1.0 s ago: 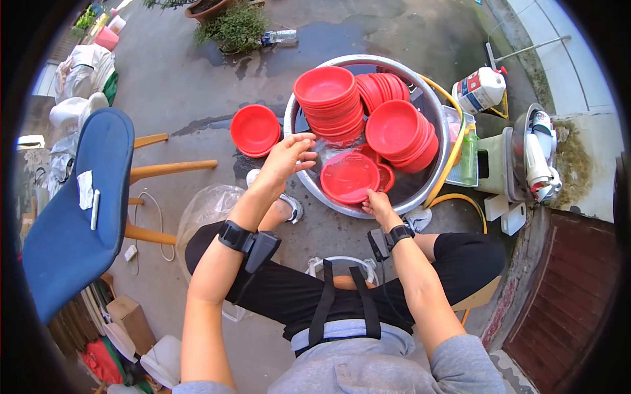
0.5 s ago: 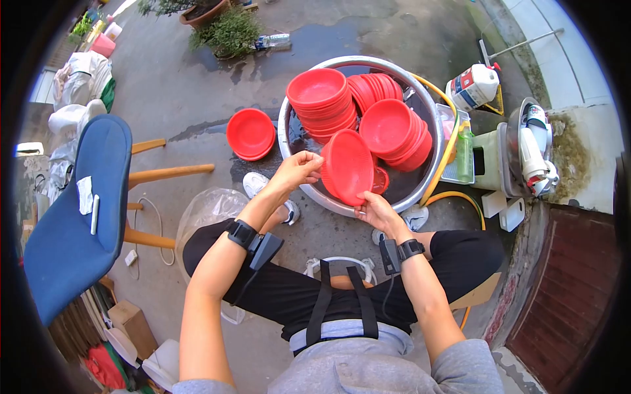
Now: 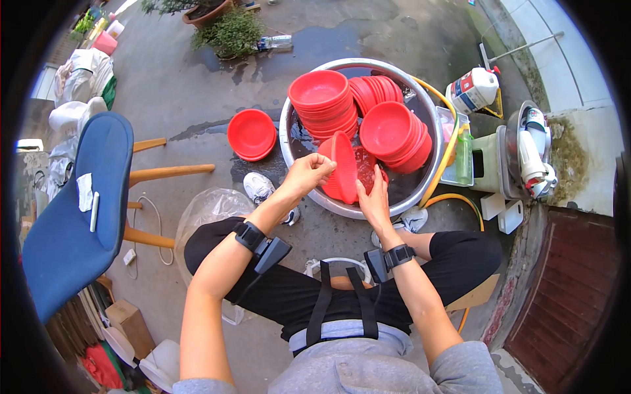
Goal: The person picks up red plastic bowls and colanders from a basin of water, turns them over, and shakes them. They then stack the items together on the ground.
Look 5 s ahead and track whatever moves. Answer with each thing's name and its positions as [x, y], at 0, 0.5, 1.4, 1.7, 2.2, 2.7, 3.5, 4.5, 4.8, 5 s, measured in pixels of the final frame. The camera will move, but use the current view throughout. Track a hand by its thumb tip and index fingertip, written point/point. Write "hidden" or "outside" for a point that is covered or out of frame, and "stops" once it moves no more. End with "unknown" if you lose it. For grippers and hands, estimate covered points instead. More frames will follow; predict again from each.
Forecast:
red plastic colander: [340, 167] [339, 162] [381, 178] [372, 180] [373, 179] [370, 179] [370, 176] [373, 180] [385, 172] [396, 163]
red plastic colander bowl: hidden hidden [333, 164] [335, 171] [343, 173] [343, 173] [343, 173] [334, 155] [344, 138] [344, 137]
left hand: [336, 163]/[333, 167] [336, 166]/[333, 169] [329, 176]/[321, 170] [322, 181]/[316, 168] [277, 138]/[273, 146] [274, 146]/[268, 137] [305, 140]/[299, 142] [319, 171]/[313, 141] [319, 155]/[320, 125] [316, 146]/[314, 113]
right hand: [360, 180]/[377, 167] [344, 177]/[344, 173] [371, 197]/[372, 189] [357, 202]/[352, 191] [360, 206]/[355, 187] [360, 209]/[354, 191] [351, 201]/[353, 186] [374, 185]/[371, 181] [396, 170]/[386, 162] [402, 162]/[393, 152]

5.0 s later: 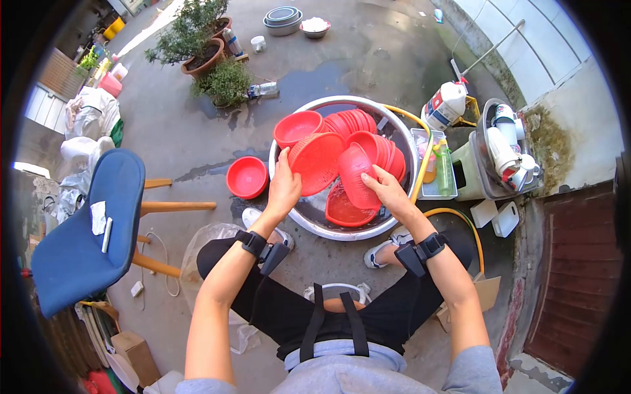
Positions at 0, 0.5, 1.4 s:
red plastic colander: [359, 177] [353, 138] [350, 170]
red plastic colander bowl: [315, 164] [308, 151] [341, 171]
left hand: [292, 173]/[288, 146] [304, 161]/[290, 154] [306, 179]/[322, 172]
right hand: [363, 175]/[356, 169] [368, 143]/[363, 132] [363, 213]/[350, 203]

